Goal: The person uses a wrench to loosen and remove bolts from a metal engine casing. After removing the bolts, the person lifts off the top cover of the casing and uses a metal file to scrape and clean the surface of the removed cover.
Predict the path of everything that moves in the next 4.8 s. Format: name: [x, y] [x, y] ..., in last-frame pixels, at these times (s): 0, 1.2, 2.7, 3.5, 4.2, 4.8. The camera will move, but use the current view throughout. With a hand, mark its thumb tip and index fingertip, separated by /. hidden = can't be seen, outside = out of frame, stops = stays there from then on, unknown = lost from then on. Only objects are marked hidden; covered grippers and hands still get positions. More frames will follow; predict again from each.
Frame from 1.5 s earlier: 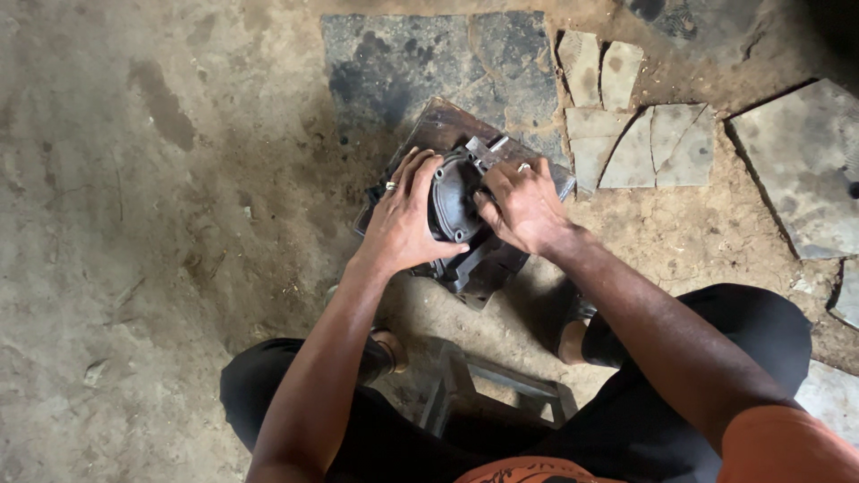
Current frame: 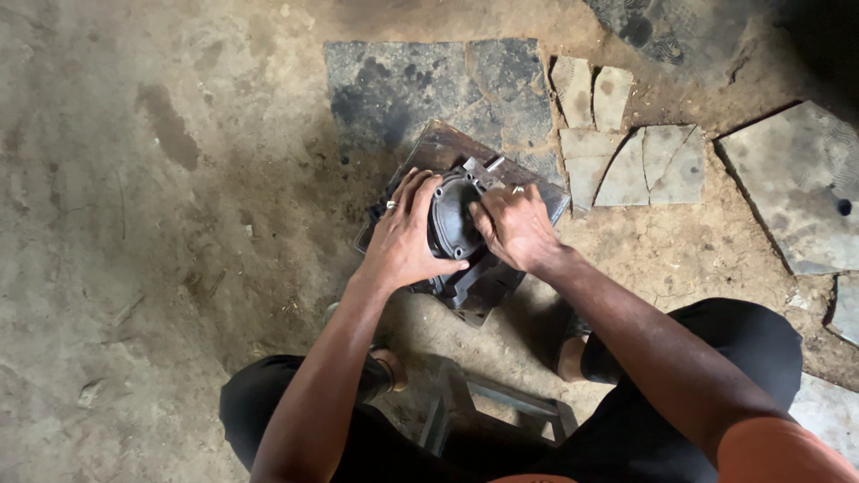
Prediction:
right hand: [473, 213]/[488, 213] [478, 216]/[490, 208] [480, 220]/[491, 205] [473, 204]/[494, 220] [488, 222]/[485, 207] [478, 204]/[493, 227]

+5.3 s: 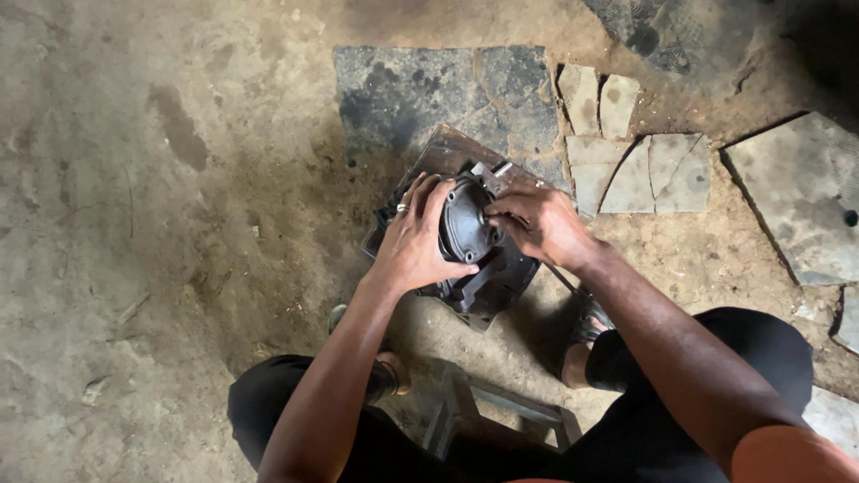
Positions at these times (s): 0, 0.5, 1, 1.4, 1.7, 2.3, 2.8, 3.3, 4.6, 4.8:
left hand: [472, 268]/[450, 179] [471, 267]/[449, 178] [471, 267]/[449, 177] [472, 267]/[449, 175] [472, 267]/[449, 176] [467, 266]/[451, 189] [460, 234]/[451, 220] [462, 249]/[414, 163] [450, 211]/[445, 195] [466, 244]/[450, 244]
right hand: [497, 225]/[492, 211] [491, 223]/[497, 211] [489, 202]/[498, 225] [538, 189]/[536, 183] [512, 210]/[509, 201] [491, 218]/[494, 209] stops

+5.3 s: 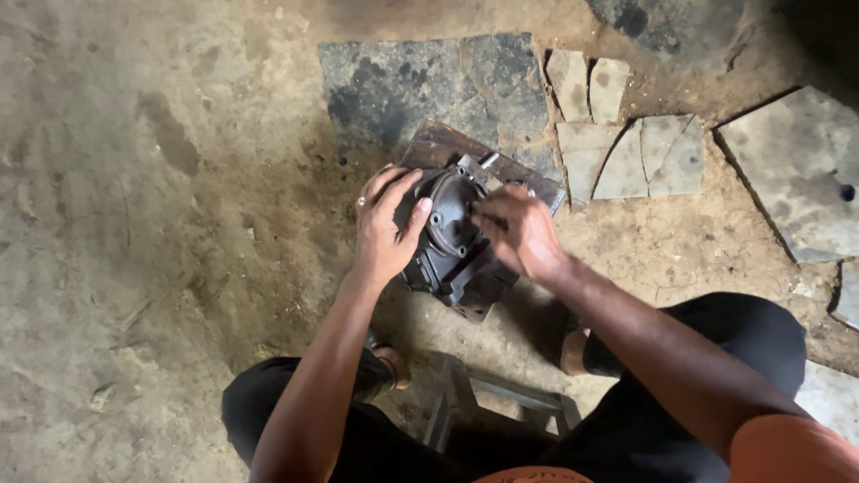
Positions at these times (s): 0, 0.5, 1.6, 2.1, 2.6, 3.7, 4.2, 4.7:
left hand: [426, 203]/[417, 174] [441, 223]/[412, 168] [420, 186]/[418, 163] [428, 210]/[419, 213] [421, 194]/[416, 180] [426, 229]/[408, 234] [437, 211]/[431, 183] [438, 212]/[429, 186]
right hand: [480, 215]/[478, 207] [490, 232]/[473, 210] [491, 235]/[469, 211] [495, 236]/[471, 211] [491, 235]/[471, 213] [492, 227]/[475, 214] [503, 217]/[483, 209] [502, 229]/[506, 214]

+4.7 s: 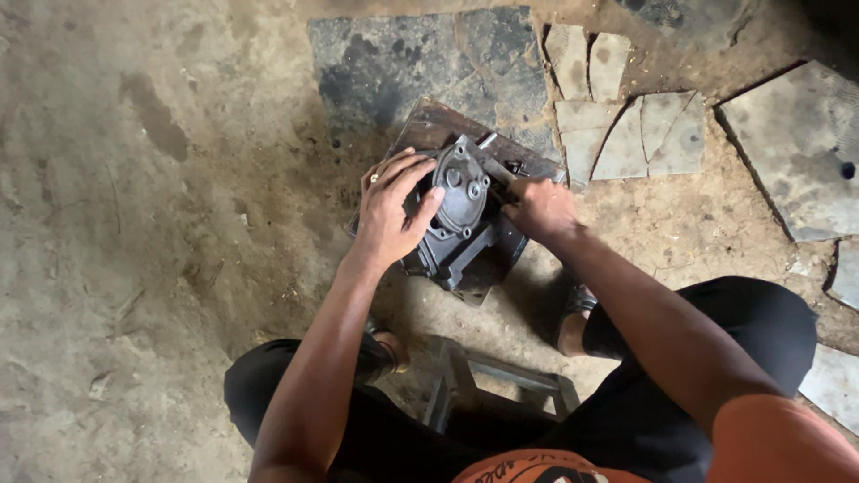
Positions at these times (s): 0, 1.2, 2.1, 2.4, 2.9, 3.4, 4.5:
T-handle socket wrench: [507, 204] [501, 188] [566, 166] [569, 182] [538, 183] [526, 186] [527, 178]
left hand: [440, 192]/[431, 165] [451, 204]/[444, 172] [430, 181]/[423, 155] [434, 189]/[425, 160] [423, 185]/[420, 165] [460, 256]/[440, 163] [415, 196]/[403, 201]
right hand: [505, 209]/[510, 194] [499, 193]/[503, 182] [549, 149]/[553, 110] [549, 148]/[533, 152] [511, 190]/[520, 196] [496, 196]/[500, 191] [498, 189]/[500, 184]

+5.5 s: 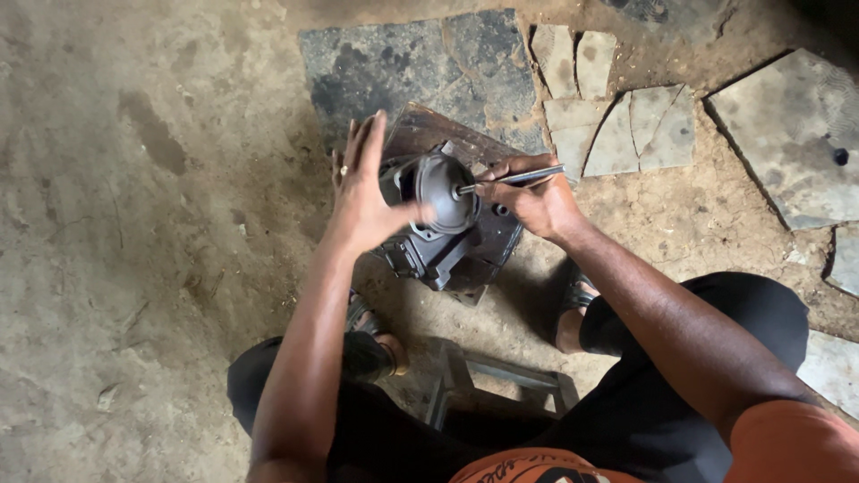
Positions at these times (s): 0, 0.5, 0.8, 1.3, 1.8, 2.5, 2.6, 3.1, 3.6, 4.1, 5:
left hand: [432, 208]/[385, 125] [420, 175]/[418, 148] [445, 205]/[408, 127] [442, 219]/[422, 174] [397, 194]/[390, 189] [427, 197]/[411, 201] [434, 215]/[408, 224] [414, 179]/[412, 162] [417, 173]/[416, 158] [433, 226]/[388, 146] [416, 177]/[413, 171]

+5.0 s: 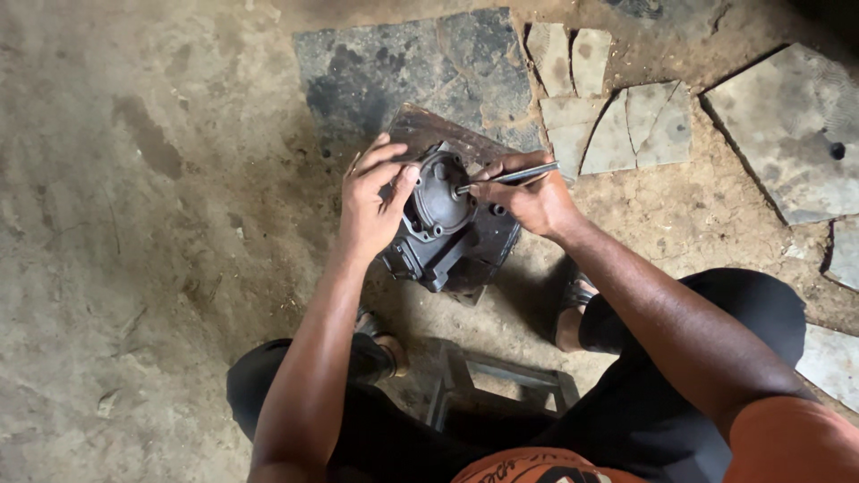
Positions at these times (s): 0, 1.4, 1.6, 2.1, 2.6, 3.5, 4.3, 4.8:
round grey metal engine cover: [443, 190] [444, 188] [445, 189] [449, 187] [458, 162] [346, 183] stops
T-handle socket wrench: [510, 177] [511, 172] [511, 172] [520, 172] [560, 144] [541, 165] [519, 232] [503, 214]
left hand: [412, 170]/[409, 164] [437, 194]/[411, 163] [457, 218]/[429, 146] [468, 243]/[469, 135] [476, 215]/[434, 113] [288, 183]/[349, 150] [300, 187]/[361, 159] [292, 187]/[358, 158]
right hand: [475, 190]/[482, 186] [475, 189]/[481, 181] [479, 188]/[479, 180] [486, 182]/[490, 179] [524, 153]/[527, 146] [528, 175]/[513, 171] [515, 213]/[540, 229] [530, 202]/[543, 183]

